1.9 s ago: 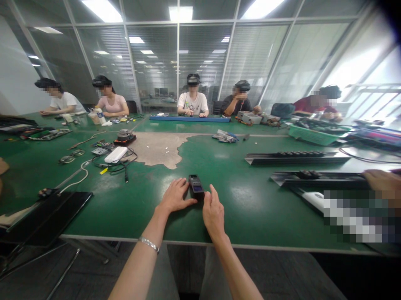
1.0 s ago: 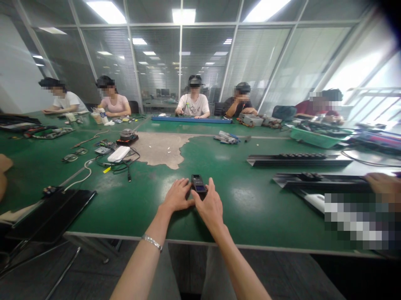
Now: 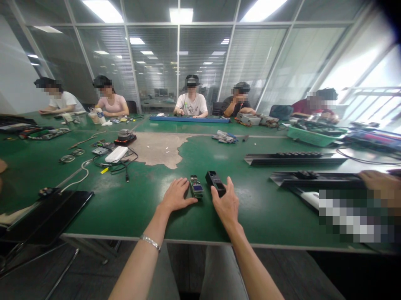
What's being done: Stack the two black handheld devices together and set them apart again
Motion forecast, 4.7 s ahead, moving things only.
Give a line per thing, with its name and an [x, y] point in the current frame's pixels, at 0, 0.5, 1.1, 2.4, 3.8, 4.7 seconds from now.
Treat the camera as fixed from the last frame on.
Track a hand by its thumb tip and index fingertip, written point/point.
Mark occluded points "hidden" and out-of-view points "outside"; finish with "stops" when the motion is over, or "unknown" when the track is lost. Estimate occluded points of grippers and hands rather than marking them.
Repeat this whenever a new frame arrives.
black handheld device casing: [216, 183] [213, 185] [213, 185] [199, 180] [196, 186] [197, 186]
right hand: [214, 186]/[230, 177] [210, 190]/[225, 180] [222, 190]/[227, 183] [199, 183]/[212, 173] [214, 192]/[214, 184] [193, 191]/[208, 178]

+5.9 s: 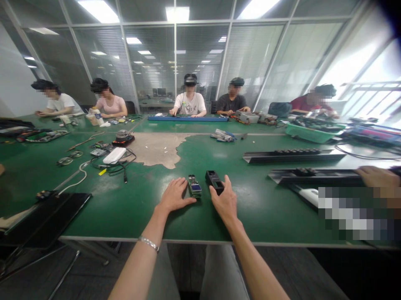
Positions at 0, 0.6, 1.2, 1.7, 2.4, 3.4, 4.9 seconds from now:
black handheld device casing: [214, 182] [214, 185] [214, 185] [214, 185] [197, 179] [194, 185] [194, 184]
right hand: [213, 186]/[227, 175] [210, 190]/[226, 179] [211, 190]/[229, 180] [213, 190]/[227, 180] [195, 182]/[210, 171] [193, 192]/[206, 179] [192, 191]/[205, 178]

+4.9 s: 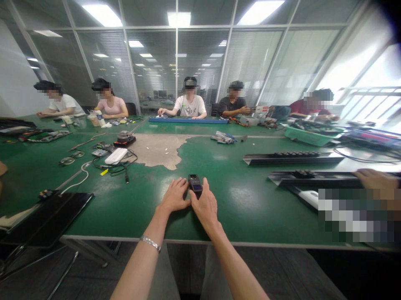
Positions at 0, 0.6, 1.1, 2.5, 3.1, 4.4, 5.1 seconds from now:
black handheld device casing: [195, 185] [210, 176] [212, 185] [204, 178] [196, 182] stops
right hand: [193, 191]/[206, 179] [207, 182]/[222, 170] [211, 190]/[224, 179] [204, 182]/[218, 171] [194, 186]/[207, 172] [191, 192]/[206, 180] [191, 190]/[205, 177]

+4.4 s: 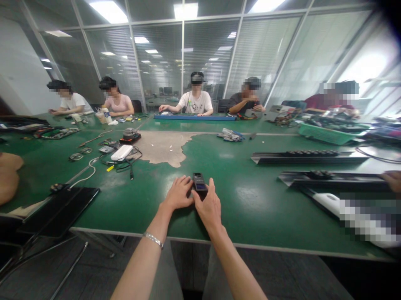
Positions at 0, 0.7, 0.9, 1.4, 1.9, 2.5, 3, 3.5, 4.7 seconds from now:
black handheld device casing: [200, 184] [199, 182] [199, 180] [207, 175] [218, 181] [218, 184] [218, 184] [218, 185] [203, 175]
left hand: [194, 198]/[195, 180] [195, 199]/[194, 180] [196, 200]/[194, 180] [201, 200]/[194, 180] [201, 199]/[193, 180] unknown
right hand: [195, 191]/[211, 178] [195, 188]/[210, 175] [195, 186]/[211, 173] [203, 179]/[221, 167] [214, 185]/[231, 174] [214, 189]/[231, 178] [214, 190]/[233, 179] [215, 189]/[232, 179] [203, 179]/[220, 167]

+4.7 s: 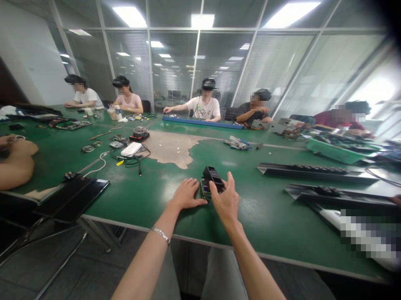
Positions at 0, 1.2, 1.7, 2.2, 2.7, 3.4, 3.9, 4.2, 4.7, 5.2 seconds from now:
black handheld device casing: [213, 178] [206, 187] [207, 187] [206, 187] [208, 185] [222, 181] [226, 188] stops
left hand: [208, 204]/[201, 185] [202, 202]/[200, 178] [202, 201]/[200, 182] [199, 201]/[202, 183] [204, 203]/[201, 184] [208, 204]/[201, 185] stops
right hand: [212, 182]/[230, 172] [204, 193]/[219, 180] [203, 194]/[223, 184] [202, 192]/[220, 180] [205, 187]/[222, 177] [218, 183]/[237, 174] [224, 191]/[240, 181] [220, 195]/[235, 186] [228, 192]/[238, 189] [223, 194]/[238, 186]

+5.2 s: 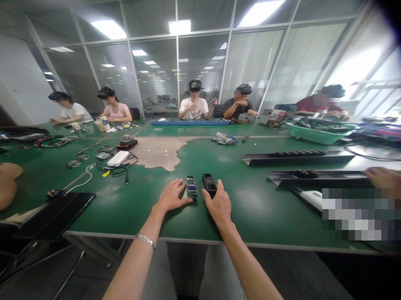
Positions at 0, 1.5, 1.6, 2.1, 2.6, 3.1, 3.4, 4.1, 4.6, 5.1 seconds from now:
black handheld device casing: [209, 185] [190, 182] [190, 184] [190, 187] [190, 186] [190, 186] [189, 186] [189, 183] [190, 180] [196, 177]
right hand: [206, 190]/[220, 180] [189, 186]/[203, 172] [189, 188]/[203, 174] [189, 193]/[202, 179] [186, 191]/[202, 178] [186, 190]/[203, 178] [186, 190]/[203, 176] [187, 186]/[204, 173] [188, 183]/[206, 170] [193, 180]/[212, 168]

